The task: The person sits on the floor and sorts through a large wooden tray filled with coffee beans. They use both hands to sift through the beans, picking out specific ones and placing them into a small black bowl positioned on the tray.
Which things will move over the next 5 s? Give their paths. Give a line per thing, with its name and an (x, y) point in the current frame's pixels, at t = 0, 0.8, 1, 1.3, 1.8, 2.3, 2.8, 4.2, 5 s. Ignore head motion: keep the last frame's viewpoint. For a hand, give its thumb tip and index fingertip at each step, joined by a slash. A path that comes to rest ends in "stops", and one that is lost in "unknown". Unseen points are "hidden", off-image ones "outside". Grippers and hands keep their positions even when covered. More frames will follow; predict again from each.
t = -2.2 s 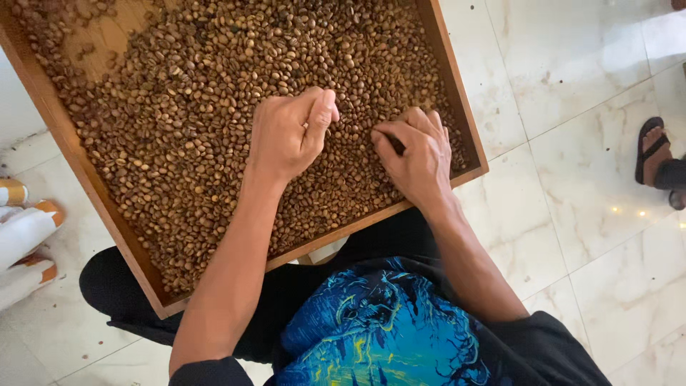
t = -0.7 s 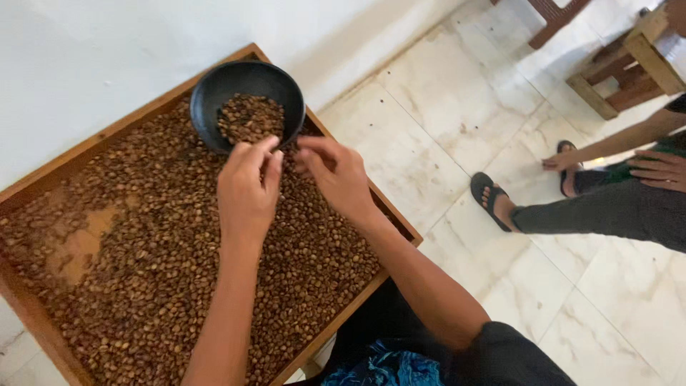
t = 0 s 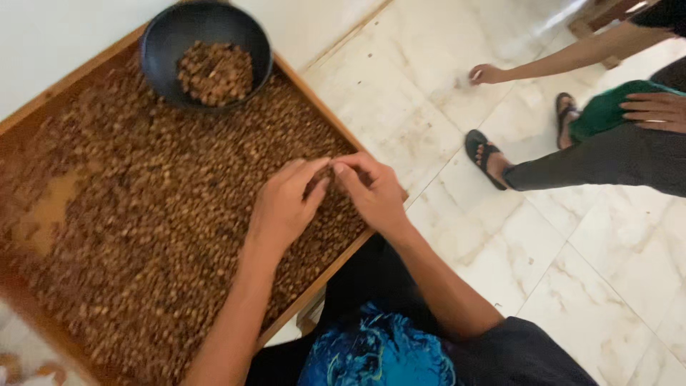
left hand: (324, 178)/(330, 160) (269, 187)/(276, 174) (269, 185)/(278, 173) (266, 184)/(276, 173) (252, 181)/(264, 170) (211, 199)/(224, 185) (171, 254)/(181, 238) (167, 278)/(177, 258) (235, 300)/(236, 289)
right hand: (337, 166)/(329, 162) (338, 180)/(330, 168) (316, 196)/(310, 177) (318, 193)/(310, 179) (309, 165)/(302, 157) (290, 216)/(287, 205) (270, 229)/(264, 217) (238, 280)/(239, 277) (264, 239)/(261, 233)

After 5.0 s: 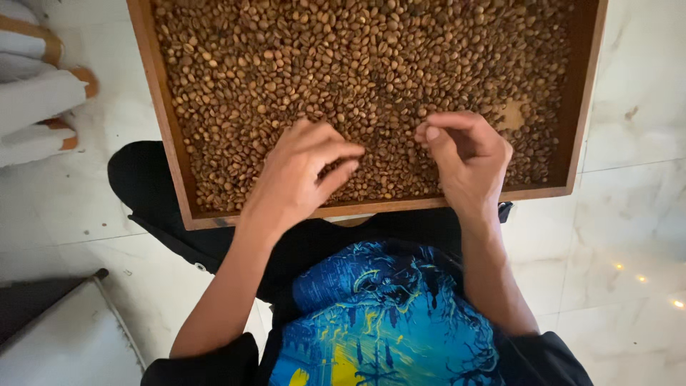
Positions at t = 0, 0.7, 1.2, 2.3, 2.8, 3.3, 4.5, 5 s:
left hand: (356, 165)/(359, 155) (437, 168)/(422, 162) (435, 177)/(421, 184) outside outside (478, 47)/(485, 15) outside (563, 125)/(580, 108)
right hand: (429, 126)/(430, 117) (510, 125)/(503, 119) (504, 117)/(503, 107) (428, 74)/(437, 30) (454, 55)/(458, 17) (491, 77)/(489, 38) outside (582, 145)/(616, 113)

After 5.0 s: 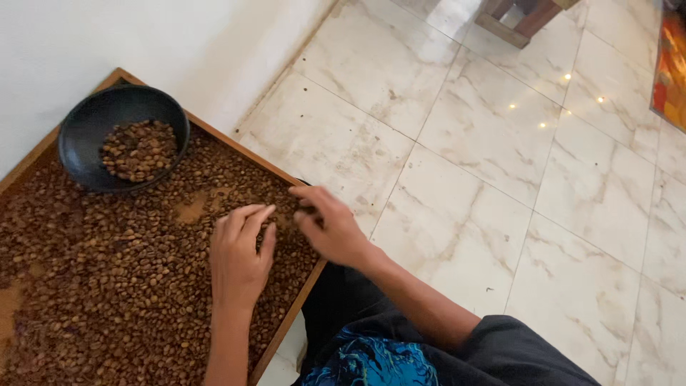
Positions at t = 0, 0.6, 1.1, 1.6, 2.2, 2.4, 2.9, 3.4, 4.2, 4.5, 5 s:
left hand: (271, 223)/(272, 206) (255, 233)/(250, 210) (249, 222)/(248, 189) (106, 339)/(100, 308) (151, 288)/(157, 266) (186, 251)/(193, 229) (205, 235)/(210, 214) (209, 246)/(213, 221) (140, 299)/(89, 294) (138, 316)/(132, 301) (102, 360)/(96, 342)
right hand: (297, 214)/(290, 189) (277, 201)/(264, 197) (301, 185)/(292, 170) (166, 290)/(148, 267) (233, 234)/(215, 226) (255, 210)/(230, 195) (263, 201)/(246, 184) (283, 190)/(268, 177) (161, 304)/(140, 265) (190, 278)/(163, 270) (158, 306)/(171, 278)

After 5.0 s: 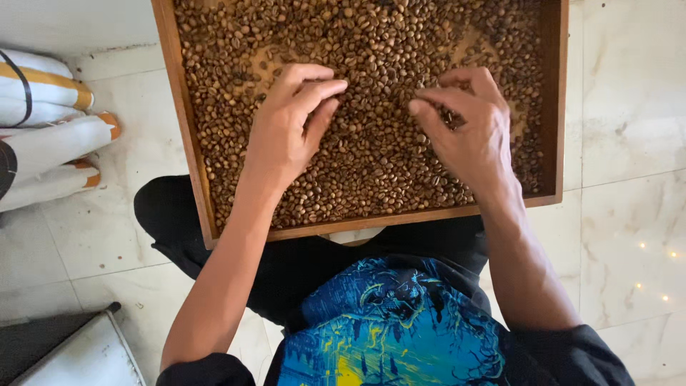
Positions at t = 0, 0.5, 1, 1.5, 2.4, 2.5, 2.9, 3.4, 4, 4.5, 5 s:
left hand: (335, 100)/(345, 80) (315, 101)/(334, 88) (285, 133)/(295, 120) (284, 142)/(294, 125) (308, 154)/(311, 150) (317, 147)/(318, 140) (578, 8)/outside (542, 11)/(542, 11) (397, 131)/(413, 121) (457, 107)/(457, 101) (454, 88)/(456, 82)
right hand: (411, 106)/(421, 92) (400, 111)/(402, 96) (370, 130)/(369, 123) (353, 152)/(353, 137) (367, 146)/(365, 139) (385, 140)/(386, 133) (556, 37)/(551, 29) (564, 64)/(556, 46) (431, 148)/(434, 107) (492, 104)/(504, 97) (530, 124)/(525, 116)

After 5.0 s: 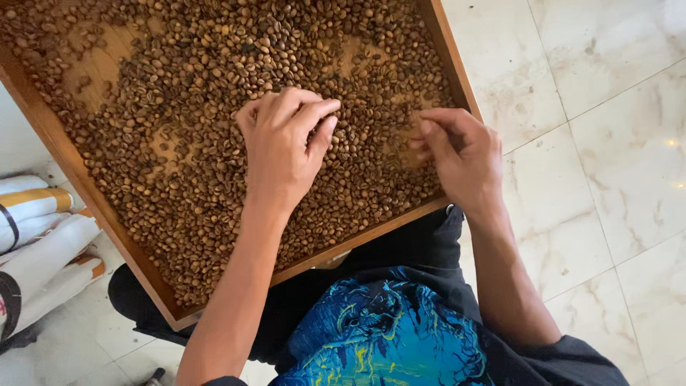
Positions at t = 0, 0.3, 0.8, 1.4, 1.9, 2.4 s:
small pinch of coffee beans: (419, 121) (420, 121) (432, 106) (518, 81) outside hidden
left hand: (333, 117)/(337, 108) (352, 103)/(356, 93) (404, 87)/(393, 84) (531, 72)/(526, 49) outside (447, 40)/(443, 24)
right hand: (426, 124)/(422, 116) (426, 128)/(414, 118) (437, 108)/(435, 98) (525, 87)/(527, 74) outside (504, 79)/(491, 57)

